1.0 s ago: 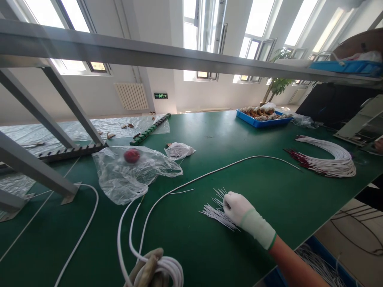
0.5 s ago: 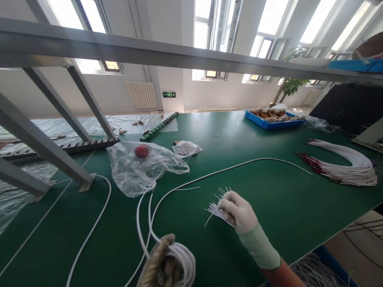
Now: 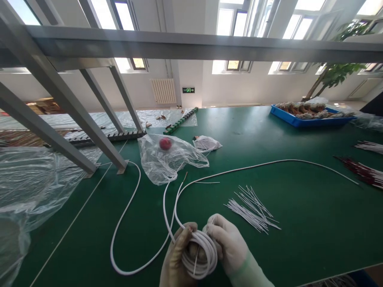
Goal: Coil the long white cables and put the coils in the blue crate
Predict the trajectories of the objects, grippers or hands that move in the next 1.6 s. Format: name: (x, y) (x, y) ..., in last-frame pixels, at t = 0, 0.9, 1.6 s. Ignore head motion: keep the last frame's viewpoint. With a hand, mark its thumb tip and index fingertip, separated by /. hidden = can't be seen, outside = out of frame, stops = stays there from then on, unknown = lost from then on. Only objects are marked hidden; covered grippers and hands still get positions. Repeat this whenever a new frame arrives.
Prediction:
coiled white cable: (198, 254) (199, 265) (191, 259)
right hand: (205, 225)/(207, 231) (206, 235)/(206, 246) (200, 228)/(198, 237)

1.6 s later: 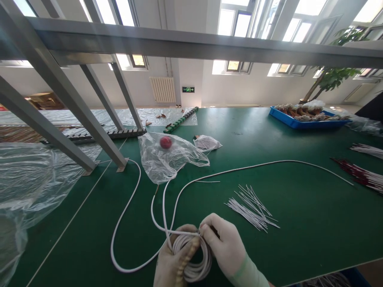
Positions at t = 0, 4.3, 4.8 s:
left hand: (199, 235)/(194, 231) (197, 227)/(193, 227) unknown
right hand: (202, 226)/(200, 235) (202, 228)/(195, 233) (194, 240)/(190, 242)

